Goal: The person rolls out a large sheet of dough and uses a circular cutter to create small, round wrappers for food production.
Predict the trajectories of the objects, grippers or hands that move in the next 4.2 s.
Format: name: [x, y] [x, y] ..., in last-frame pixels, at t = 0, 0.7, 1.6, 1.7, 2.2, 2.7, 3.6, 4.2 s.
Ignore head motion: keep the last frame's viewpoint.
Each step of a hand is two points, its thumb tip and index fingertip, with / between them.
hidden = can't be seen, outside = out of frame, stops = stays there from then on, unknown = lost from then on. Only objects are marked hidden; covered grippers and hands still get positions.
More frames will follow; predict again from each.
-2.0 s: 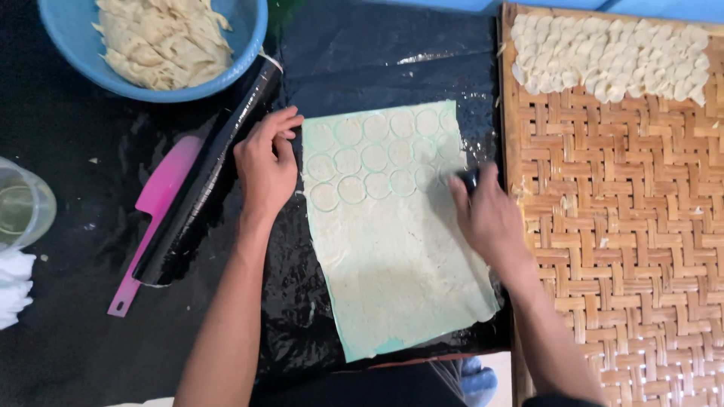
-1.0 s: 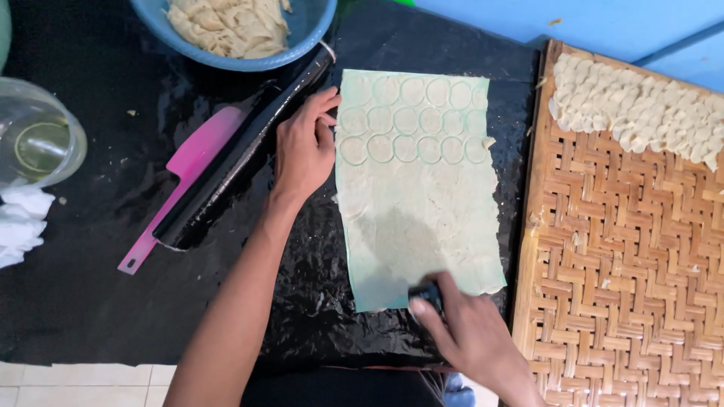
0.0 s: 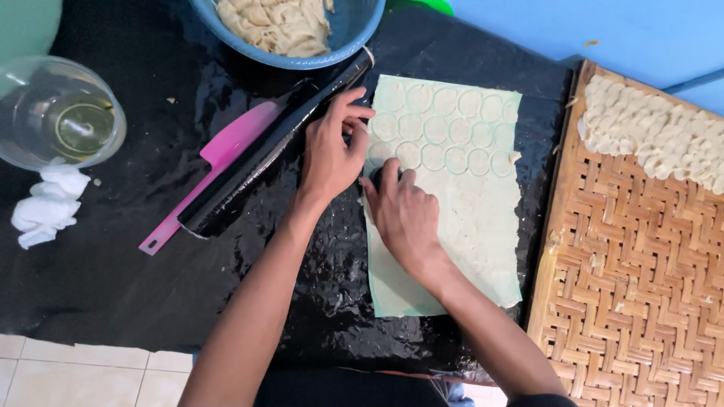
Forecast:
small black round cutter: [381, 179] [407, 176] [444, 183] [439, 186] [435, 181] [466, 190] [508, 192] [473, 189]
right hand: [362, 182]/[395, 174] [391, 176]/[424, 172] [429, 190]/[456, 169] [426, 193]/[451, 173] [420, 185]/[449, 175] [449, 195]/[478, 179] [492, 192]/[518, 184] [460, 198]/[483, 175]

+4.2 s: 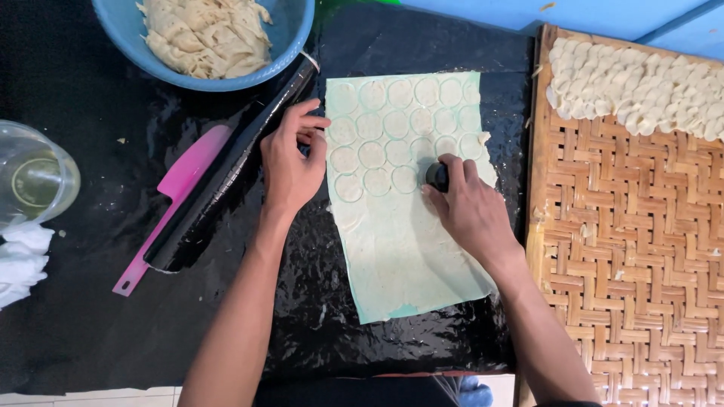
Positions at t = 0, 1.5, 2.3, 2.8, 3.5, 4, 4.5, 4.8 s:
small black round cutter: [438, 175] [458, 171] [498, 168] [476, 171] [480, 222] [407, 334] [346, 210] [344, 199]
left hand: [317, 133]/[315, 102] [318, 135]/[318, 105] [320, 134]/[320, 106] [320, 134]/[320, 105] [317, 135]/[315, 107] [314, 134]/[307, 100] [314, 131]/[299, 95] [316, 132]/[299, 94]
right hand: [425, 186]/[446, 159] [443, 180]/[467, 161] [484, 170]/[510, 154] [463, 172]/[492, 168] [464, 226]/[474, 218] [395, 351]/[407, 310] [332, 223]/[354, 191] [327, 210]/[357, 194]

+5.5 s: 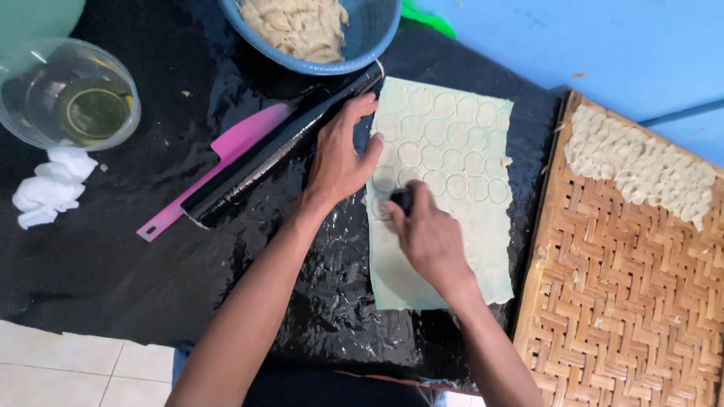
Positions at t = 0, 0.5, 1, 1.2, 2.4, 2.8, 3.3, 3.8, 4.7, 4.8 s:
small black round cutter: [402, 201] [410, 206] [408, 206] [408, 207] [434, 208] [463, 217] [460, 212] [491, 218] [479, 215] [512, 216]
right hand: [383, 211]/[407, 193] [393, 214]/[418, 196] [394, 211]/[419, 201] [397, 209]/[422, 200] [423, 210]/[449, 203] [450, 226]/[473, 205] [442, 217]/[466, 207] [477, 217]/[501, 211] [469, 215]/[493, 216] [498, 217]/[516, 215]

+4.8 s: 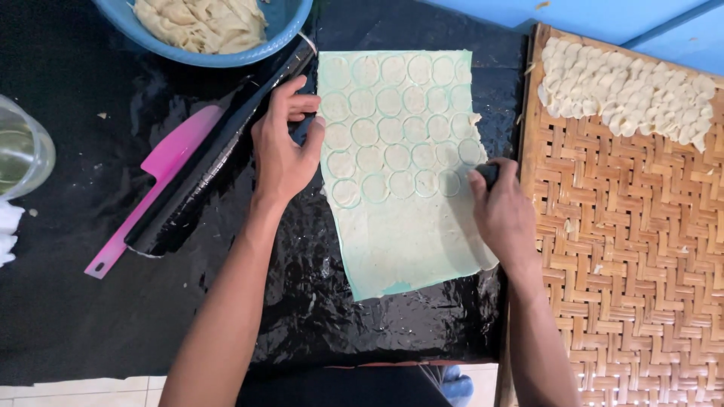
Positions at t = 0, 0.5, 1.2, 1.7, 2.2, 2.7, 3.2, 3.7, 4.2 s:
small black round cutter: [486, 174] [469, 175] [459, 211] [394, 307] [352, 193] [344, 189] [378, 187] [373, 186] [416, 181]
rolled dough on green plastic sheet: [404, 171] [404, 171] [404, 171] [402, 166] [402, 142] stops
left hand: [318, 119]/[303, 78] [319, 121]/[305, 80] [310, 117]/[296, 79] [301, 117]/[291, 85] [303, 115]/[289, 80] [304, 116]/[289, 77] stops
right hand: [470, 178]/[491, 171] [458, 173]/[488, 176] [449, 214]/[464, 200] [384, 317]/[393, 284] [336, 208]/[359, 178] [326, 202]/[351, 179] [365, 198]/[387, 169] [357, 194]/[384, 175] [400, 187]/[427, 166]

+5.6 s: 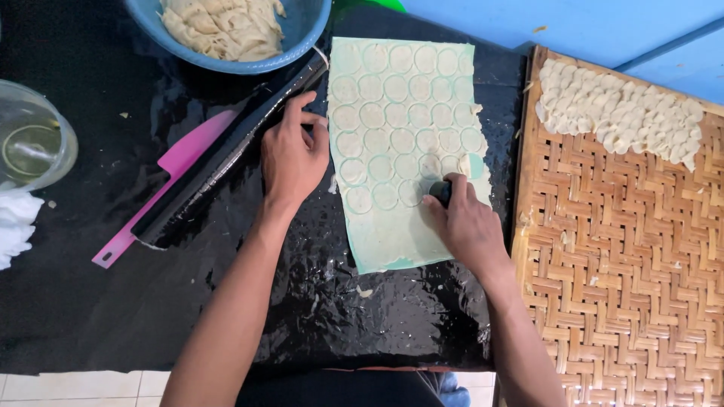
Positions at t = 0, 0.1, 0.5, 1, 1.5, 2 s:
small black round cutter: [441, 192] [438, 187] [435, 188] [467, 184] [462, 191] [457, 189]
right hand: [427, 195]/[453, 180] [424, 194]/[450, 179] [421, 192]/[447, 183] [454, 185]/[473, 180] [444, 189]/[472, 184] [445, 189]/[473, 185]

